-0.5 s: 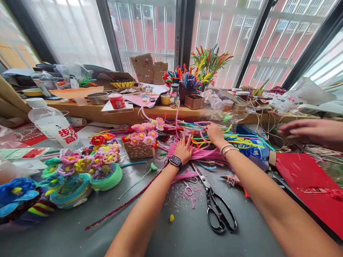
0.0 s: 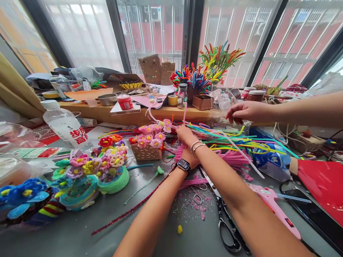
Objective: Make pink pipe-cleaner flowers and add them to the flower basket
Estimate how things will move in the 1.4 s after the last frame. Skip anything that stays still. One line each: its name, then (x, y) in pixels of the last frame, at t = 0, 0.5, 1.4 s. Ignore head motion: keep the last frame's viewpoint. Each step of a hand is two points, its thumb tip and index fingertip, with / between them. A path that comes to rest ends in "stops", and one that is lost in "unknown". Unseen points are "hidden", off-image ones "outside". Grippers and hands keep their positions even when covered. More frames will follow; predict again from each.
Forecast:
bundle of multicolored pipe cleaners: (197, 134) (199, 132) (197, 109)
right hand: (179, 132)/(177, 132) (182, 124)/(180, 124) (199, 104)/(201, 104)

